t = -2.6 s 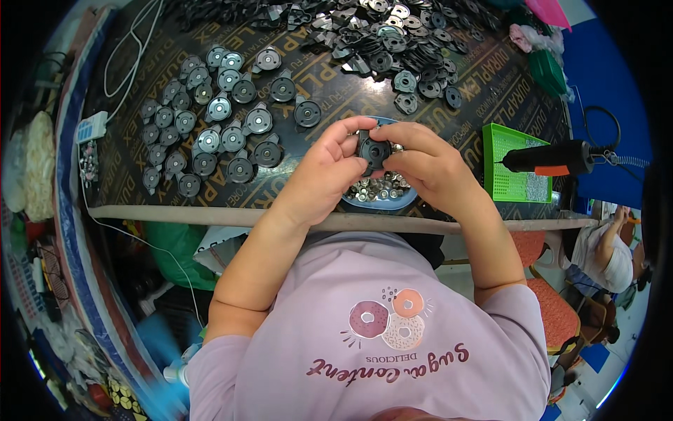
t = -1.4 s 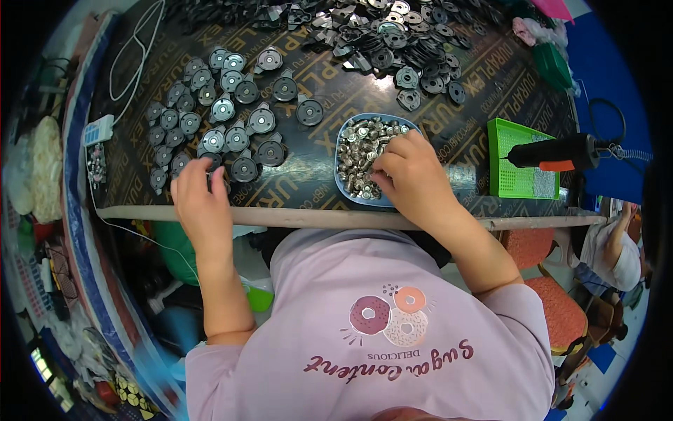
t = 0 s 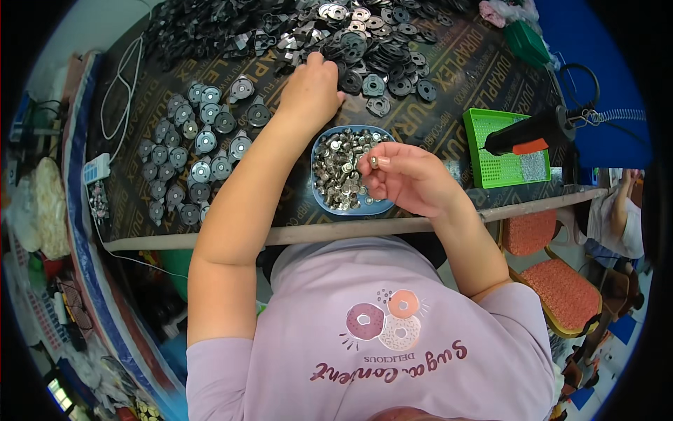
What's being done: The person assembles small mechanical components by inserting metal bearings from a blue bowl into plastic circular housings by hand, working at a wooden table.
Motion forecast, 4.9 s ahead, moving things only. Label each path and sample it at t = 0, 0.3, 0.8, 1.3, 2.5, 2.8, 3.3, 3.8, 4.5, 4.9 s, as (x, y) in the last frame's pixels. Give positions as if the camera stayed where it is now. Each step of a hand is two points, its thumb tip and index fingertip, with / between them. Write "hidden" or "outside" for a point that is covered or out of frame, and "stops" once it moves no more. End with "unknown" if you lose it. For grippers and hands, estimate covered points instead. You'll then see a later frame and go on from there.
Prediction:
black plastic housing: hidden hidden (352, 83) (340, 120) (337, 133) (321, 141) (332, 144) (336, 146) (353, 154) (351, 156)
small metal bearing: (374, 162) (374, 153) (356, 98) (348, 127) (342, 139) (324, 140) (333, 142) (337, 143) hidden hidden
black round disc with hole: (379, 105) (379, 105) (379, 105) (379, 105) (379, 105) (379, 105) (383, 105) (406, 131) (363, 153) (357, 156)
left hand: (336, 94)/(330, 78) (331, 87)/(332, 70) (342, 85)/(341, 80) (336, 114)/(340, 98) (340, 144)/(343, 125) (324, 140)/(327, 124) (328, 141)/(329, 114) (327, 152)/(334, 117) (350, 165)/(359, 123) (350, 166)/(360, 125)
right hand: (381, 158)/(374, 162) (382, 150)/(373, 152) (364, 97)/(362, 99) (358, 120)/(357, 118) (356, 138)/(363, 132) (396, 108)/(396, 97) (383, 113)/(387, 93) (425, 138)/(412, 126) (377, 172)/(370, 154) (371, 176)/(364, 152)

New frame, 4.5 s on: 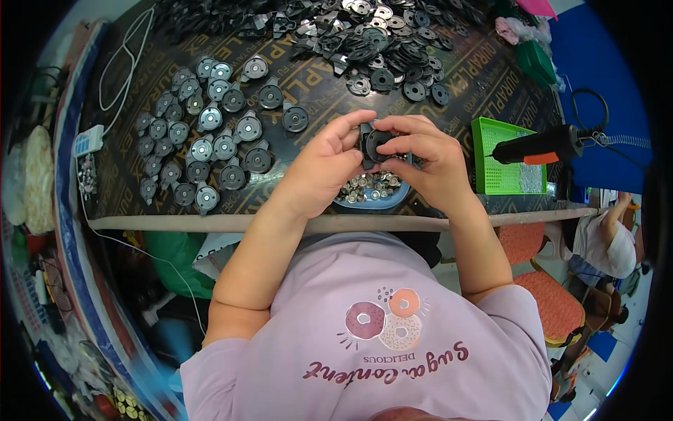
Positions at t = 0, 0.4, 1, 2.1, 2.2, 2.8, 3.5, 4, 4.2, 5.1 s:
black plastic housing: (368, 145) (365, 147) (256, 189) hidden hidden hidden hidden (256, 196) stops
black round disc with hole: (379, 145) (371, 148) (261, 189) hidden hidden hidden hidden (255, 195) stops
black round disc with hole: (359, 85) (359, 85) (359, 85) (359, 85) (365, 88) (345, 84) (363, 108) (358, 103) stops
black plastic housing: hidden hidden hidden hidden hidden hidden hidden (308, 37) (317, 48) (366, 114)
small metal bearing: hidden hidden hidden hidden hidden hidden hidden hidden (379, 145) (370, 123)
left hand: (361, 157)/(373, 116) (362, 158)/(374, 119) (262, 194)/(260, 171) (348, 92)/(352, 81) (362, 92)/(358, 82) (351, 94)/(344, 76) (358, 104)/(358, 88) (299, 42)/(303, 30) (317, 51)/(312, 41) (364, 130)/(361, 103)
right hand: (387, 167)/(384, 147) (381, 170)/(379, 145) (383, 170)/(388, 149) (388, 164)/(388, 161) (400, 145)/(399, 143) (401, 148)/(402, 142) (379, 155)/(380, 150) (383, 150)/(384, 144) (382, 145)/(384, 144) (376, 123)/(381, 123)

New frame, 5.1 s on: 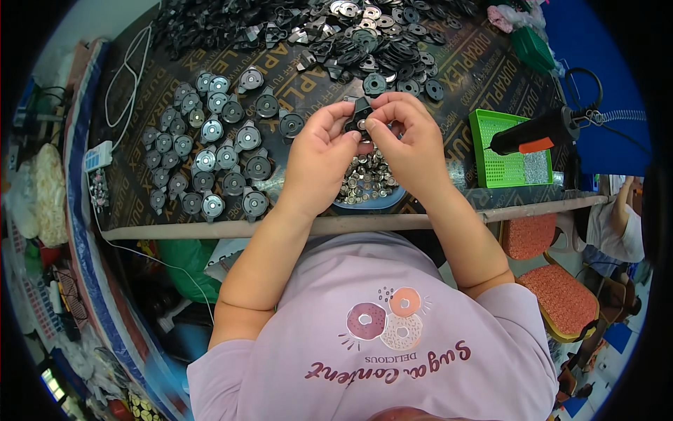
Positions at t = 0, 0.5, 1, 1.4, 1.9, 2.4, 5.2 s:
black round disc with hole: (352, 105) (352, 105) (352, 105) (356, 104) (376, 106) (406, 113) (160, 199)
black plastic housing: (359, 116) (347, 134) (328, 144) (323, 143) (328, 147) (345, 149) (160, 200)
small metal bearing: (363, 124) (346, 136) (326, 144) (324, 140) (330, 145) (346, 148) hidden
left hand: (357, 131)/(354, 106) (346, 141)/(347, 114) (326, 142)/(331, 123) (324, 138)/(324, 121) (327, 140)/(330, 119) (342, 142)/(345, 123) (168, 191)/(160, 189)
right hand: (369, 124)/(375, 123) (374, 118)/(371, 109) (384, 105)/(376, 96) (372, 102)/(350, 100) (393, 104)/(389, 87) (416, 117)/(419, 111) (374, 169)/(371, 156)

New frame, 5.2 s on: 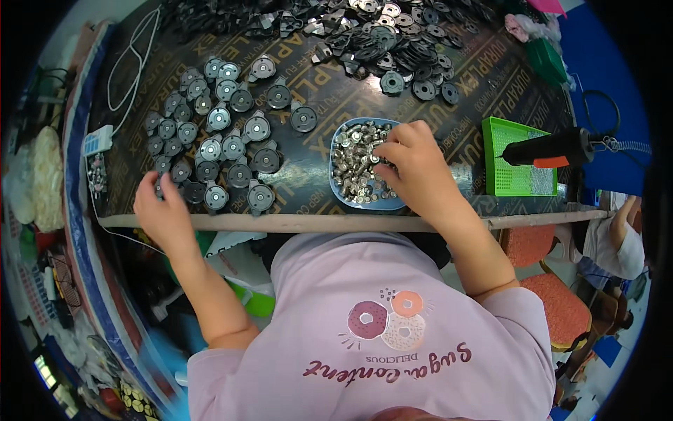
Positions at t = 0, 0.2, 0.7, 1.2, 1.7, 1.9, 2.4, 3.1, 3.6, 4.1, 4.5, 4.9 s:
black round disc with hole: (161, 187) (179, 196) stops
black plastic housing: (161, 188) (179, 198) stops
black plastic housing: hidden hidden (333, 53) (367, 104) (362, 123) (362, 125) (346, 134) (358, 137) (360, 138) (366, 139) (366, 141) (291, 141)
small metal bearing: hidden hidden (394, 150) (366, 122) (367, 123) (366, 128) (344, 133) (359, 136) (359, 137) hidden hidden hidden
black round disc with hole: (424, 91) (424, 91) (424, 91) (424, 91) (424, 91) (424, 91) (422, 92) (420, 104) (425, 110) (375, 138) (373, 142) (292, 140)
left hand: (169, 179)/(161, 177) (274, 110)/(268, 91) (332, 61)/(326, 56) (354, 106)/(357, 87) (355, 126)/(354, 105) (360, 133)/(356, 110) (340, 131)/(337, 110) (354, 133)/(358, 109) (354, 134)/(357, 111) (357, 134)/(370, 112) (361, 144)/(373, 112) (299, 147)/(299, 124)
right hand: (385, 169)/(383, 156) (386, 163)/(386, 155) (401, 150)/(395, 149) (375, 126)/(377, 124) (375, 125)/(374, 127) (375, 127)/(377, 129) (422, 103)/(422, 94) (438, 106)/(431, 105) (432, 124)/(431, 112) (386, 159)/(382, 136) (383, 161)/(378, 139) (392, 159)/(402, 143)

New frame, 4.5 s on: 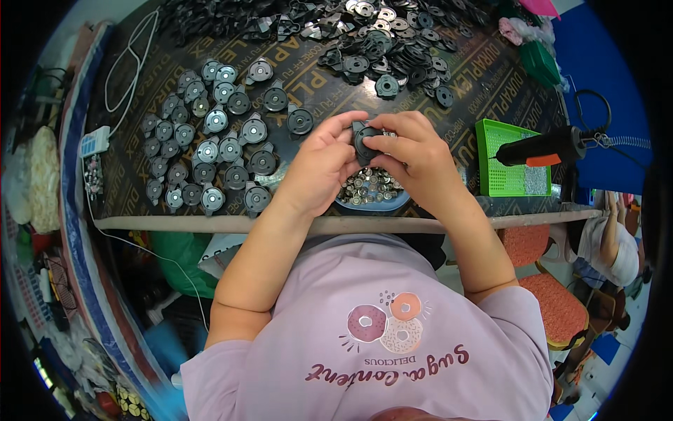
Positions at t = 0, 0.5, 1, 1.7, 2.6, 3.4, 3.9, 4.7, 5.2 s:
black plastic housing: (362, 142) (287, 143) (299, 153) stops
black round disc with hole: (368, 143) (288, 142) (299, 152) stops
black plastic housing: hidden hidden hidden (337, 58) (328, 124) (334, 138) (341, 145) (364, 139) (369, 127)
left hand: (357, 145)/(368, 114) (295, 149)/(295, 126) (297, 150)/(289, 137) (333, 74)/(336, 49) (326, 105)/(325, 97) (329, 130)/(338, 116) (340, 141)/(347, 124) (378, 158)/(380, 154) (376, 147)/(376, 143)
right hand: (378, 162)/(373, 141) (387, 160)/(397, 145) (391, 153)/(389, 135) (402, 145)/(406, 140) (391, 153)/(389, 148) (391, 170)/(389, 166) (397, 174)/(398, 163) (392, 144)/(383, 147) (392, 141)/(384, 141)

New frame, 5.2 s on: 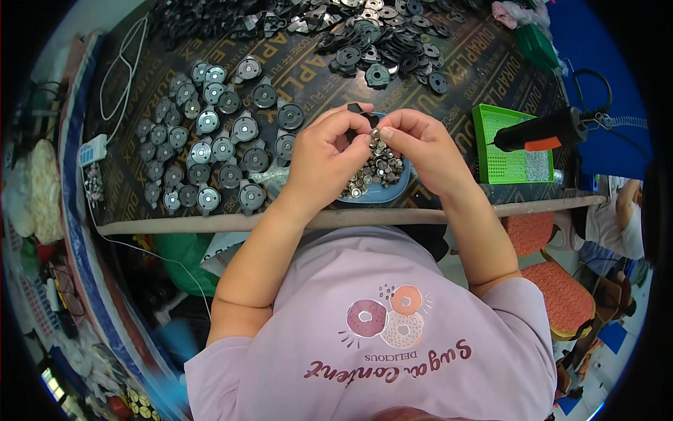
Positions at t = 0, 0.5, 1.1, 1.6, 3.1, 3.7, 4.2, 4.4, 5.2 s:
black plastic housing: (360, 118) (363, 117) (363, 127) (362, 126) (350, 133) (355, 130) (304, 71) (299, 74) (288, 73)
small metal bearing: (375, 134) (379, 133) (376, 124) (365, 129) (352, 132) hidden hidden hidden hidden
black round disc with hole: (376, 75) (376, 75) (376, 75) (376, 75) (380, 113) (363, 132) (306, 72) (299, 73) (290, 71)
left hand: (368, 138)/(368, 134) (370, 140)/(372, 136) (361, 135)/(366, 116) (362, 137)/(360, 108) (345, 134)/(350, 106) (360, 144)/(361, 109) (303, 71)/(306, 55) (295, 64)/(296, 51) (356, 57)/(359, 50)
right hand: (384, 131)/(377, 131) (386, 130)/(380, 132) (383, 125)/(381, 124) (372, 130)/(377, 129) (392, 136)/(386, 116) (377, 157)/(377, 146) (382, 165)/(380, 132) (371, 168)/(368, 139) (388, 161)/(387, 149)

